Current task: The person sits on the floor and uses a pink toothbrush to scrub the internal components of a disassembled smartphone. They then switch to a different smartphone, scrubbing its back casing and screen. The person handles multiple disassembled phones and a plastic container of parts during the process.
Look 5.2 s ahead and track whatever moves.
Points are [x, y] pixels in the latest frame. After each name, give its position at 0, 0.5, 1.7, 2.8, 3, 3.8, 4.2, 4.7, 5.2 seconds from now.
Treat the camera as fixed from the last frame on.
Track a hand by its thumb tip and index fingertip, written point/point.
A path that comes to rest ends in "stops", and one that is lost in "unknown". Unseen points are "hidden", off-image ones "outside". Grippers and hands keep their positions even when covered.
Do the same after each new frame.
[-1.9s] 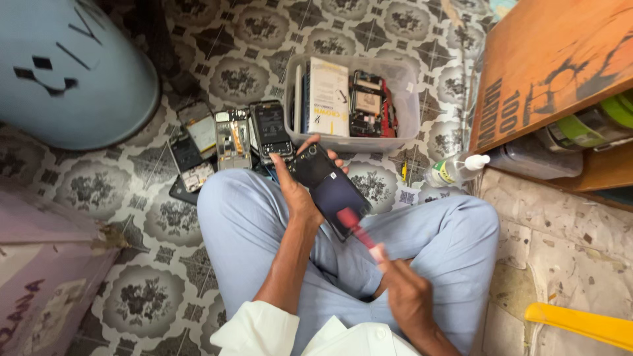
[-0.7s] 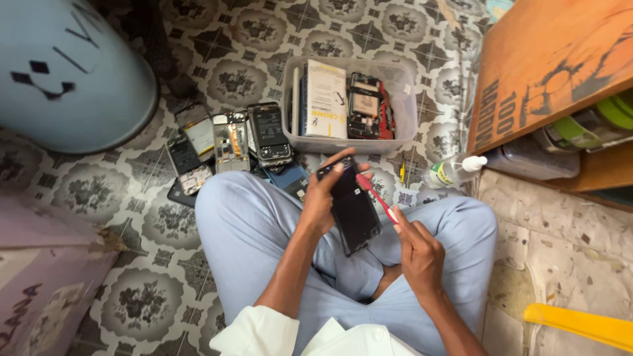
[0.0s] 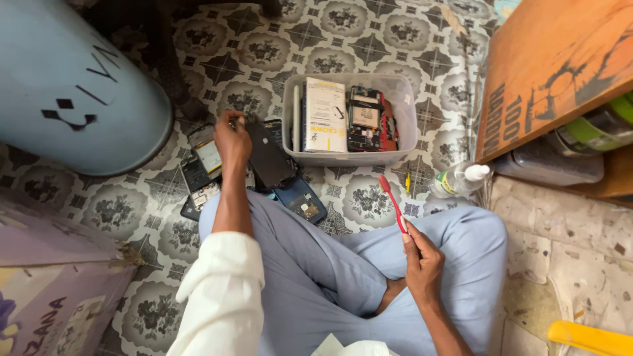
pink toothbrush: [397, 209] [407, 206] [411, 198] [408, 193] [408, 196] [409, 195] [429, 186] [389, 200] [361, 190]
opened smartphone with exposed circuitry: [364, 119] [364, 119] [387, 108] [392, 111] [392, 113] [403, 98] [394, 90] [355, 217] [345, 237]
white phone battery: [365, 116] [365, 116] [389, 106] [397, 105] [397, 108] [399, 94] [400, 84] [357, 208] [344, 233]
left hand: [240, 121]/[232, 112] [341, 120]/[335, 111] [383, 115]/[368, 104] [377, 95]/[376, 79] [378, 89]/[379, 81] [398, 85]/[396, 65] [370, 79]/[358, 59] [332, 206]/[349, 198] [330, 214]/[369, 214]
right hand: [404, 235]/[406, 220] [412, 230]/[412, 223] [416, 220]/[415, 215] [416, 220]/[415, 214] [416, 219]/[415, 214] [416, 217]/[415, 211] [425, 211]/[426, 209] [378, 229]/[378, 220] [365, 234]/[355, 231]

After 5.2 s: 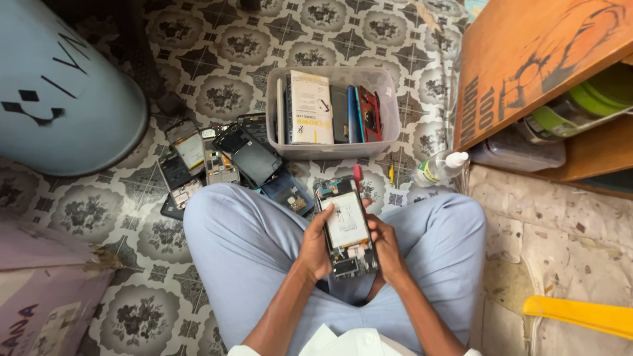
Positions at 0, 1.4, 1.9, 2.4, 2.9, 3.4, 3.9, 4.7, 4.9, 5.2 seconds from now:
pink toothbrush: [358, 182] [327, 172] [344, 176] [344, 175] [322, 170] [299, 166] [277, 156] [267, 154] [280, 157] [322, 169]
opened smartphone with exposed circuitry: [345, 226] [327, 215] [339, 221] [340, 220] [336, 227] [304, 208] [283, 201] [279, 198] [287, 201] [320, 216]
white phone battery: [345, 220] [321, 209] [336, 216] [355, 213] [299, 175] [273, 166] [247, 157] stops
small yellow screwdriver: [391, 172] [373, 235] [367, 229] [359, 197] [352, 168] [388, 188] [385, 199] stops
left hand: [331, 203]/[368, 202] [285, 199]/[334, 186] [304, 203]/[349, 193] [306, 206]/[345, 201] [300, 206]/[339, 205] [266, 192]/[313, 182] [234, 188]/[290, 169] [233, 190]/[282, 165] [247, 192]/[295, 170] [293, 192]/[333, 187]
right hand: [364, 223]/[354, 222] [376, 241]/[372, 238] [371, 232]/[371, 225] [381, 213]/[376, 217] [333, 169]/[335, 170] [387, 187]/[385, 187] [373, 195]/[375, 187] [371, 205]/[372, 201] [374, 216]/[374, 213] [364, 215]/[356, 213]

